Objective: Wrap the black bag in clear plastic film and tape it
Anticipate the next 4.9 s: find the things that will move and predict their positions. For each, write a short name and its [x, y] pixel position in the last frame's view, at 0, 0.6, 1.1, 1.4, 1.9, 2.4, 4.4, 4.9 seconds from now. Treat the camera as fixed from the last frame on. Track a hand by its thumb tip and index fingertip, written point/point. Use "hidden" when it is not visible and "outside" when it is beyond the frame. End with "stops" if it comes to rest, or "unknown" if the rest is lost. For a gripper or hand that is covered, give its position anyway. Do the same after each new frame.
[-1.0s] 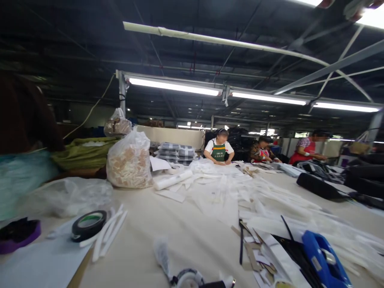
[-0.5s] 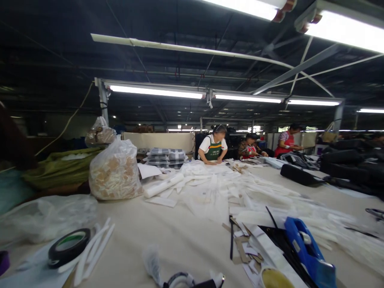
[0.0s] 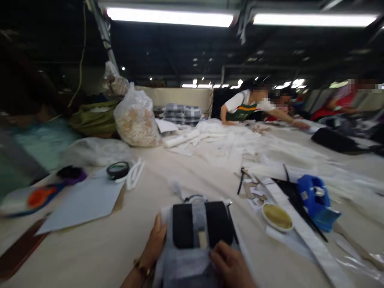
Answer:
black bag: [200, 240] [202, 257] stops
clear plastic film: [191, 262] [192, 269] [193, 270] [199, 271] [203, 272] [204, 271] hidden hidden
left hand: [171, 213]/[171, 205] outside outside/[205, 273] outside/[201, 278] outside/[200, 276] outside/[204, 277] unknown
right hand: [213, 247]/[219, 261] [213, 253]/[217, 267] [214, 255]/[217, 268] [220, 260]/[224, 274] [223, 254]/[225, 265] [227, 254]/[224, 264] [340, 209]/[339, 214] [333, 223]/[333, 229]

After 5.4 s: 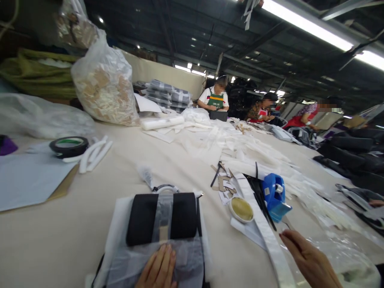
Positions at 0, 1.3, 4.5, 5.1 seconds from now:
left hand: [173, 278]/[175, 254] [180, 275]/[180, 250] unknown
right hand: [283, 237]/[281, 238] [190, 240]/[202, 237] [289, 219]/[284, 222] [294, 228]/[294, 233]

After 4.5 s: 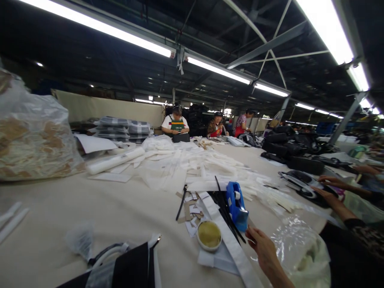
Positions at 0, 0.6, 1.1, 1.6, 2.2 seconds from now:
right hand: [247, 227]/[247, 231] [253, 234]/[256, 239] [222, 275]/[221, 274] outside outside

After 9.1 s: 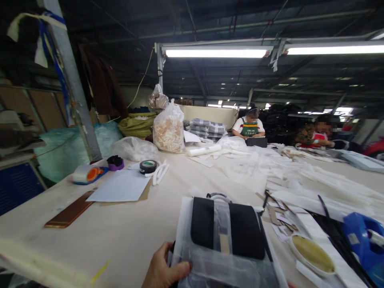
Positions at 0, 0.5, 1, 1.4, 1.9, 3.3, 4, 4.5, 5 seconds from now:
black bag: [225, 244] [221, 241] [218, 239] [218, 239] [220, 237] hidden [219, 232] [226, 235] [226, 221]
clear plastic film: [225, 270] [222, 254] [219, 242] [219, 242] [219, 242] hidden [220, 248] [228, 246] [229, 234]

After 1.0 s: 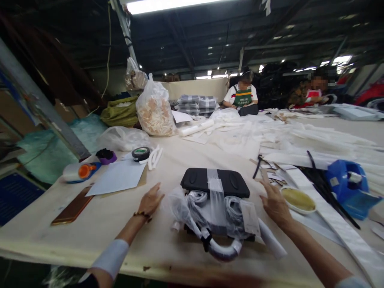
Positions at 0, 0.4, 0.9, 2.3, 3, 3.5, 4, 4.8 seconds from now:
black bag: [216, 204] [216, 204] [217, 202] hidden [218, 197] [224, 199] [222, 188] [222, 190]
clear plastic film: [217, 206] [217, 206] [217, 205] hidden [219, 209] [226, 207] [225, 198] [224, 199]
left hand: [161, 186]/[160, 183] [217, 265]/[223, 244] [198, 234]/[207, 227] unknown
right hand: [264, 192]/[259, 181] [240, 273]/[230, 260] [215, 252]/[207, 239] unknown

